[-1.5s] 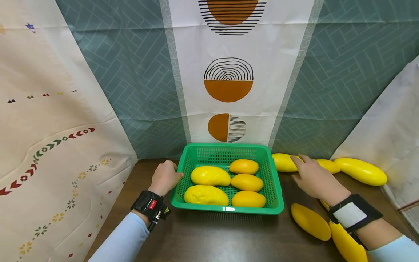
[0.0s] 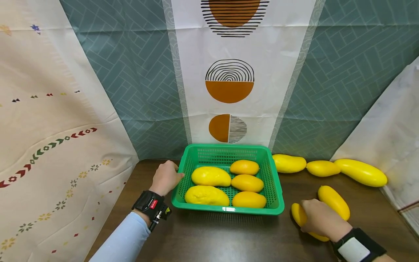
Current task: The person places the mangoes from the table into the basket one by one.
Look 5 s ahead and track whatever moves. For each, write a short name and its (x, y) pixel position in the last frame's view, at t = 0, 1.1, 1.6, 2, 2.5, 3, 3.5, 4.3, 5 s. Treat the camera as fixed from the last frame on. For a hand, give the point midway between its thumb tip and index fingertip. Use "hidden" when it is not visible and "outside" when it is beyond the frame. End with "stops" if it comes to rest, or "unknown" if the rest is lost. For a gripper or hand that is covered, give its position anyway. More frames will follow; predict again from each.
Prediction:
orange-yellow oval mango: (309, 222) (302, 184) (295, 166) (280, 156) (259, 150) (238, 148) (223, 152) (218, 160) (219, 162)
right hand: (300, 221) (296, 186) (290, 170) (275, 159) (256, 154) (235, 152) (220, 153) (213, 160) (217, 157)

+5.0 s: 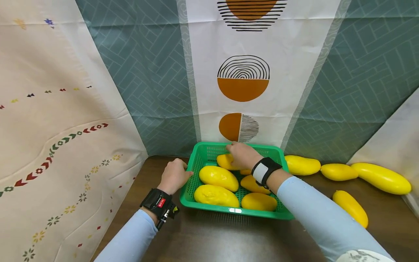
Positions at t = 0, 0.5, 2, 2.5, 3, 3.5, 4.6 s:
large plump yellow mango: (302, 165) (302, 165) (303, 165) (302, 165) (306, 154) (293, 140) (252, 156)
right hand: (226, 156) (251, 149) (292, 165) (293, 164) (300, 153) (287, 140) (249, 157)

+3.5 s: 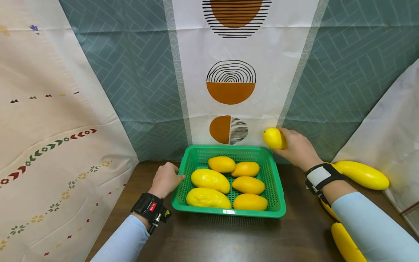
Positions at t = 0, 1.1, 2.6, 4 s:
large plump yellow mango: (279, 140) (241, 157) (243, 157) (250, 157)
right hand: (274, 140) (239, 158) (239, 157) (300, 159)

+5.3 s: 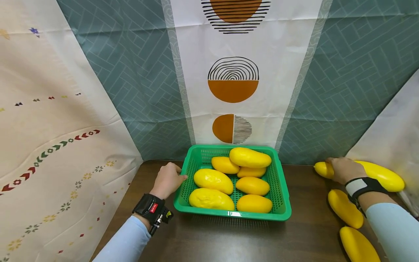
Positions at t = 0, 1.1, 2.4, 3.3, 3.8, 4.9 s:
small yellow mango: (331, 170) (314, 158) (218, 148) (207, 157) stops
right hand: (328, 170) (311, 158) (216, 148) (204, 155) (199, 157) (250, 143)

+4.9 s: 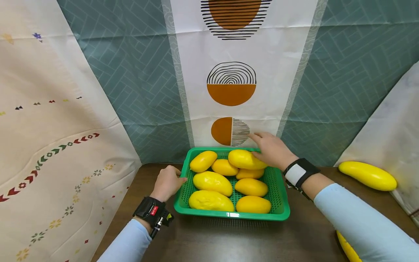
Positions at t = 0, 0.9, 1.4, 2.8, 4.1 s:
golden oblong mango: (341, 206) (341, 206) (340, 207) (330, 193) (249, 159)
right hand: (249, 145) (312, 173) (326, 193) (318, 186) (241, 160)

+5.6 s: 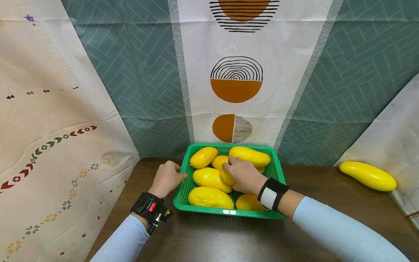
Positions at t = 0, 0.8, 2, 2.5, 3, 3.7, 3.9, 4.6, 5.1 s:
long bright yellow mango: (369, 176) (369, 176) (369, 176) (370, 175) (367, 175) (366, 176) (366, 176) (362, 179) (337, 164)
right hand: (227, 178) (227, 174) (318, 153) (350, 165) (362, 173) (366, 178) (369, 179) (363, 179) (332, 164)

